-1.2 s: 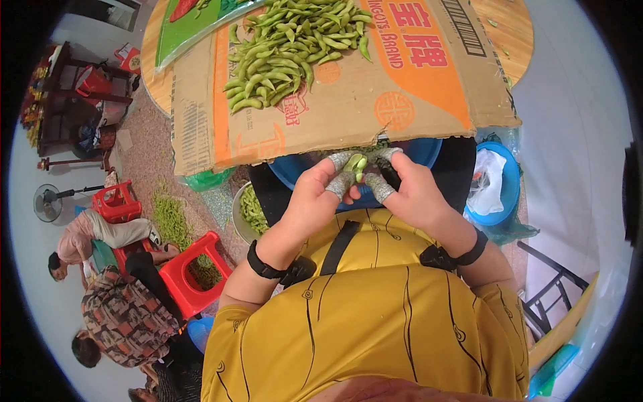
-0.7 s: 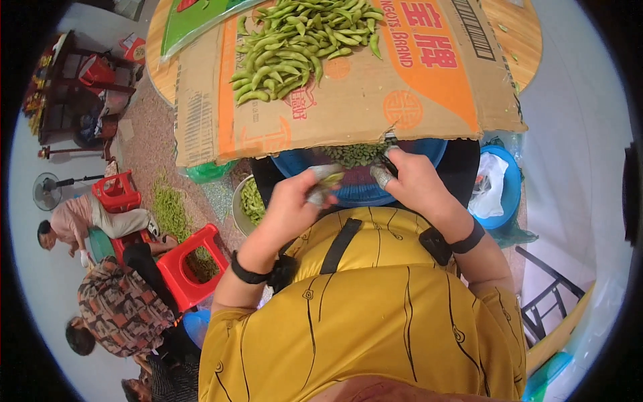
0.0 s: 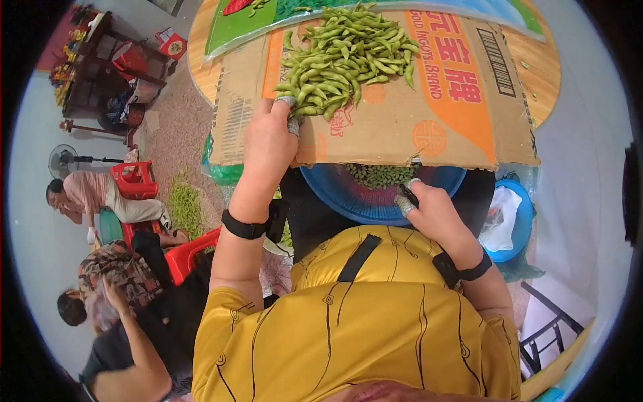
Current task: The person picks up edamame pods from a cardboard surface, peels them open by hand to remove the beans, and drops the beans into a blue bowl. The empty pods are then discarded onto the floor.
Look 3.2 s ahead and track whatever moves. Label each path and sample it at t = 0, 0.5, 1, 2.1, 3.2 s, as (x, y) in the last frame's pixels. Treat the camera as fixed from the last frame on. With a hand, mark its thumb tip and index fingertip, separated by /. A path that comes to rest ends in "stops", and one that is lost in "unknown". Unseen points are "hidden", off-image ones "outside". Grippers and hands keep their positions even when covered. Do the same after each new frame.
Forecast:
left hand: (280, 127)/(287, 108) (284, 129)/(292, 111) (372, 194)/(377, 169) (375, 200)/(387, 173) (374, 192)/(384, 177)
right hand: (402, 202)/(411, 195) (396, 205)/(405, 197) (395, 192)/(394, 186) (410, 208)/(391, 195) (404, 206)/(392, 190)

